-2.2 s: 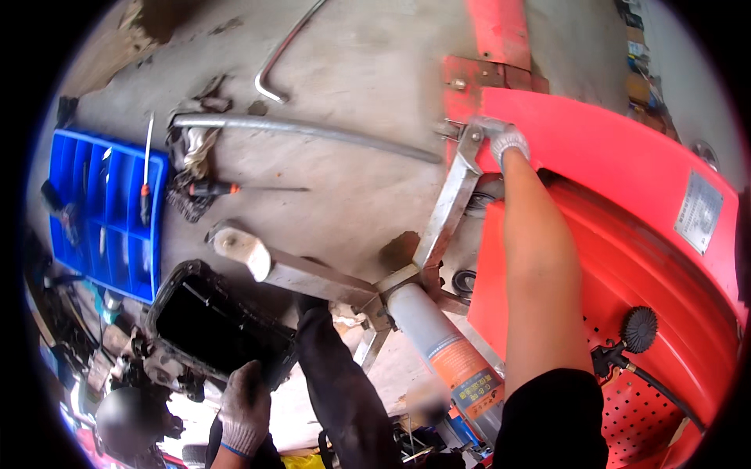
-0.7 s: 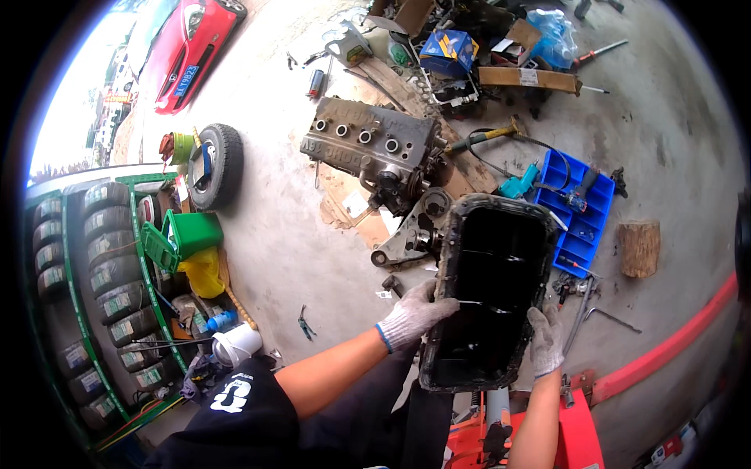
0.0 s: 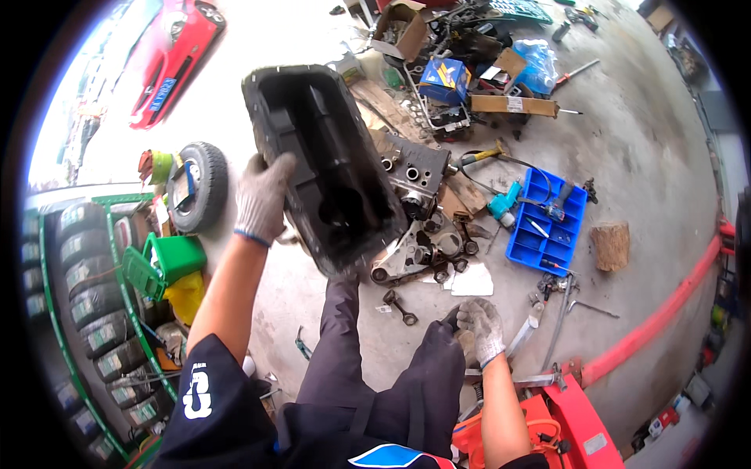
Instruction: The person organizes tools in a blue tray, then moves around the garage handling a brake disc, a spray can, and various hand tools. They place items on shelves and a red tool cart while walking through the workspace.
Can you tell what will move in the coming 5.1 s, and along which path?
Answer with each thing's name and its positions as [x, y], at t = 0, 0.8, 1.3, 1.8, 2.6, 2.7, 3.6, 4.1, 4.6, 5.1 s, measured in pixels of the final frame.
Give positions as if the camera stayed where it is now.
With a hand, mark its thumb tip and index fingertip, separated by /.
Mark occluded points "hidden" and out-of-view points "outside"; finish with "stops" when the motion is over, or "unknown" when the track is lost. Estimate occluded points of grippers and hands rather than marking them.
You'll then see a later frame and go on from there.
black engine oil pan: [323, 166] [368, 138] [363, 135] [369, 134] [377, 182] [378, 171] [394, 176] stops
piston with connecting rod: [453, 244] [453, 244] [453, 244] [453, 244] [453, 244] [453, 244] [453, 244] [441, 255] [437, 255] [420, 267]
left hand: [295, 159]/[292, 155] [371, 109]/[381, 104] [321, 126]/[338, 107] [326, 170]/[343, 159] [320, 226]/[329, 216] [324, 209]/[329, 198] [362, 145]/[366, 128] [331, 149]/[344, 119] [345, 143]/[354, 117] [334, 135]/[343, 110]
right hand: [475, 302]/[473, 299] [441, 268]/[440, 268] [421, 88]/[429, 88] [448, 155]/[446, 152] [396, 246]/[404, 236] [413, 238]/[412, 240] [428, 280]/[440, 271] [431, 276]/[443, 269] [428, 270]/[437, 265] [408, 280]/[421, 284]

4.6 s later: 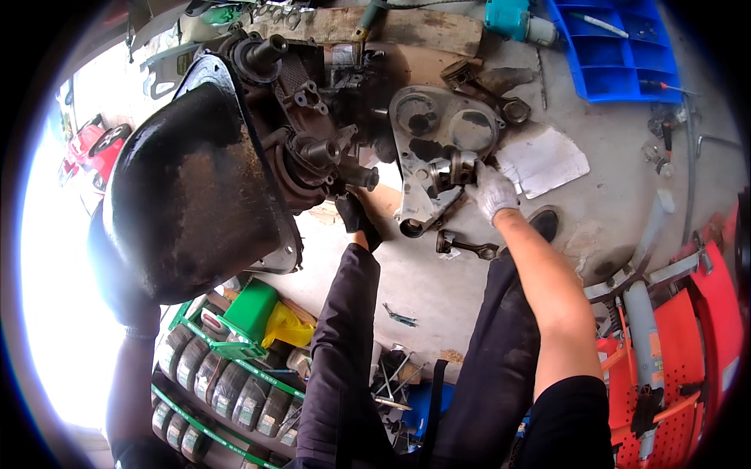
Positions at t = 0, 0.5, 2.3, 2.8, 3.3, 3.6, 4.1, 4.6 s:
piston with connecting rod: [458, 171] [453, 190] [396, 169] [396, 169] [396, 169] hidden hidden hidden
piston with connecting rod: [464, 245] [464, 245] [464, 245] [465, 238] [362, 194] [370, 181] [370, 181] hidden
left hand: [125, 244]/[101, 212] [116, 249]/[93, 223] [120, 233]/[103, 209] [127, 229]/[117, 203] [117, 245]/[109, 205] [118, 228]/[105, 195] [236, 395]/[201, 380] [256, 388]/[261, 390]
right hand: [468, 186]/[478, 169] [453, 207]/[477, 198] [416, 208]/[424, 199] [479, 232]/[478, 234] [379, 210]/[382, 202] [383, 266]/[386, 265] [560, 336]/[566, 316] [263, 344]/[275, 322]

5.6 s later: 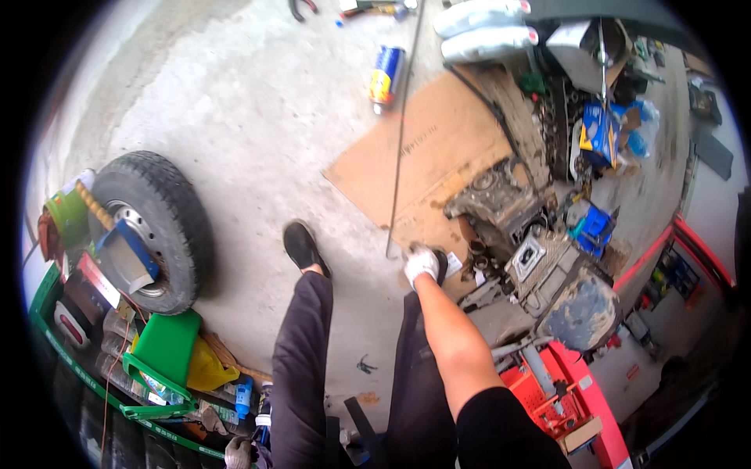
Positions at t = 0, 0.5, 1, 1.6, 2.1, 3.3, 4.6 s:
long thin metal hook rod: [402, 129] [390, 94] outside hidden hidden hidden hidden
left hand: [248, 447]/[252, 445] [254, 436]/[259, 437] [194, 393]/[200, 391] [57, 232]/[65, 234] unknown
right hand: [399, 250]/[403, 248] [388, 164]/[400, 162] [522, 231]/[534, 213] unknown

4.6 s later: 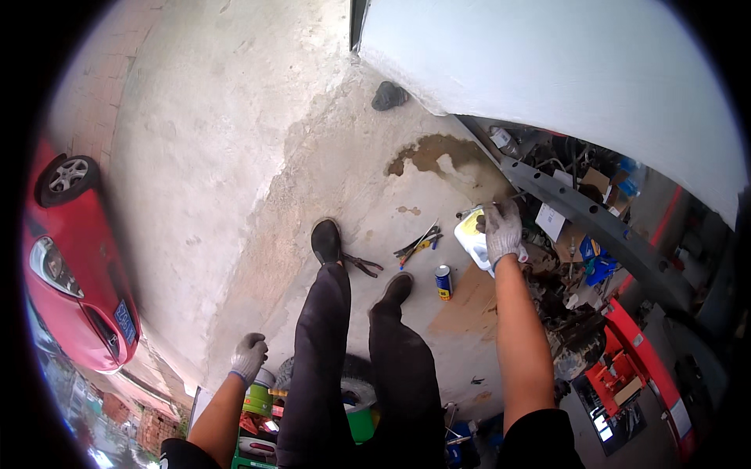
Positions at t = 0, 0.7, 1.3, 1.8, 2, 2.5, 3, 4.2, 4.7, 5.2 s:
dark crumpled rag: [390, 96] [388, 121] [386, 212] [386, 284] [397, 287] [426, 296] [453, 304] [471, 452] outside outside
bunch of screwdrivers and scrapers: [418, 244] [415, 248] [432, 255] [410, 284] [419, 297] [431, 363] [430, 353] hidden outside outside
long-nose pliers: [363, 265] [363, 265] [362, 265] [400, 271] [424, 280] [432, 347] [445, 334] [486, 428] outside outside
blue and yellow spray can: [444, 281] [444, 281] [444, 281] [444, 281] [444, 281] [444, 281] [444, 281] [452, 446] outside outside
left hand: [263, 340]/[264, 335] [390, 122]/[395, 110] [355, 265]/[355, 258] [395, 277]/[396, 271] [414, 274]/[416, 273] [451, 239]/[450, 230] [466, 295]/[465, 289] [471, 448]/[467, 436] outside outside
right hand: [483, 203]/[488, 197] [404, 245]/[415, 254] [425, 250]/[422, 253] [402, 286]/[402, 287] [414, 299]/[416, 294] [422, 360]/[425, 359] [431, 346]/[434, 345] [452, 457]/[452, 432] outside outside

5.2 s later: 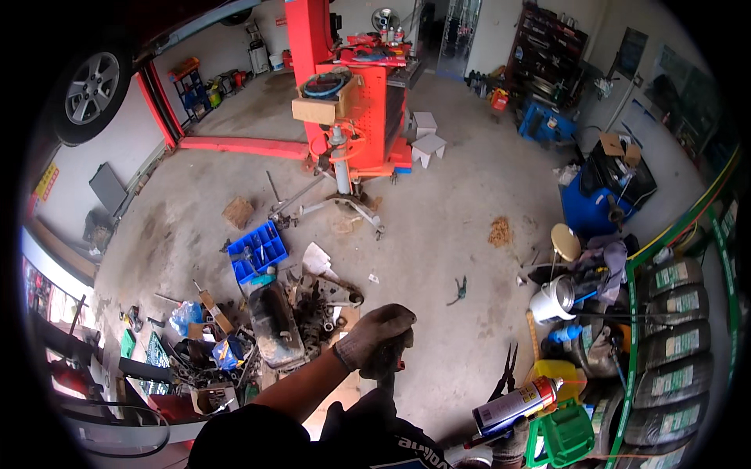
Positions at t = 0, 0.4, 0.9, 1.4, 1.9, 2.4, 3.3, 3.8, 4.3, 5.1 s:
dark crumpled rag: [385, 355] [415, 211] [388, 146] [430, 78] [431, 66] [372, 36] [388, 33] [398, 31] hidden hidden
bunch of screwdrivers and scrapers: [487, 439] [524, 291] [499, 145] [483, 101] [476, 78] [461, 69] [429, 44] [446, 50] [460, 51] [452, 53]
long-nose pliers: [507, 373] [525, 237] [482, 117] [477, 86] [461, 66] [446, 59] [431, 36] [435, 46] [452, 48] [443, 50]
blue and yellow spray can: [516, 405] [541, 257] [498, 120] [485, 86] [471, 66] [456, 57] [421, 33] [390, 19] [408, 36] [399, 35]
left hand: [408, 315]/[415, 319] [428, 184]/[429, 184] [384, 128]/[384, 133] [435, 71]/[436, 74] [427, 58]/[425, 61] [372, 27]/[369, 28] [425, 41]/[415, 39] [396, 24]/[391, 25] [413, 42]/[402, 41] [400, 52]/[392, 52]
right hand: [525, 419]/[516, 395] [552, 268]/[534, 260] [510, 125]/[494, 128] [494, 90]/[483, 95] [478, 67]/[467, 74] [463, 57]/[455, 66] [427, 42]/[423, 42] [442, 50]/[437, 49] [456, 51]/[456, 52] [449, 53]/[447, 54]

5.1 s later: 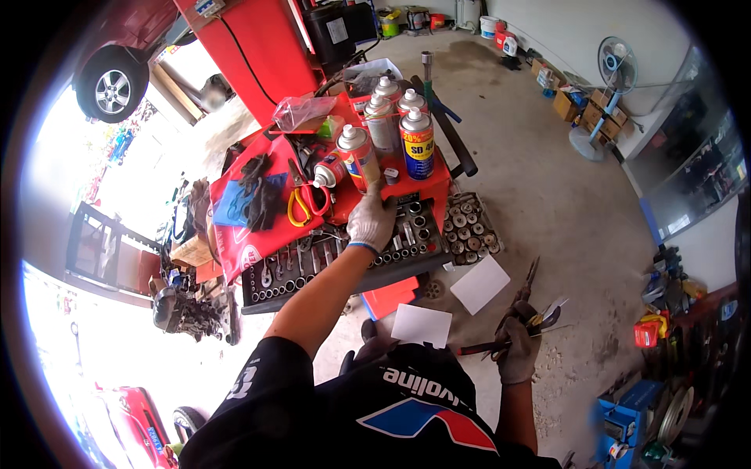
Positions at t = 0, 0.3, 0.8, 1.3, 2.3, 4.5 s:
dark crumpled rag: hidden hidden [373, 229] [365, 228] [322, 142] hidden
bunch of screwdrivers and scrapers: [522, 332] [515, 336] [503, 333] [511, 337] [493, 334] [367, 312]
long-nose pliers: [523, 293] [517, 299] [508, 299] [514, 305] [501, 302] [325, 285]
red and silver spray can: [359, 158] [359, 158] [364, 156] [386, 149] stops
red and silver spray can: [331, 169] [331, 169] [331, 169] [353, 167] [346, 129] [339, 126]
left hand: [395, 200]/[382, 185] [397, 188]/[393, 170] [378, 188]/[362, 179] [370, 210]/[359, 186] [354, 113]/[346, 97] [324, 324]/[323, 314]
right hand: [514, 325]/[512, 315] [503, 328]/[503, 320] [496, 324]/[495, 319] [502, 326]/[501, 321] [491, 320]/[492, 315] [352, 314]/[345, 305]

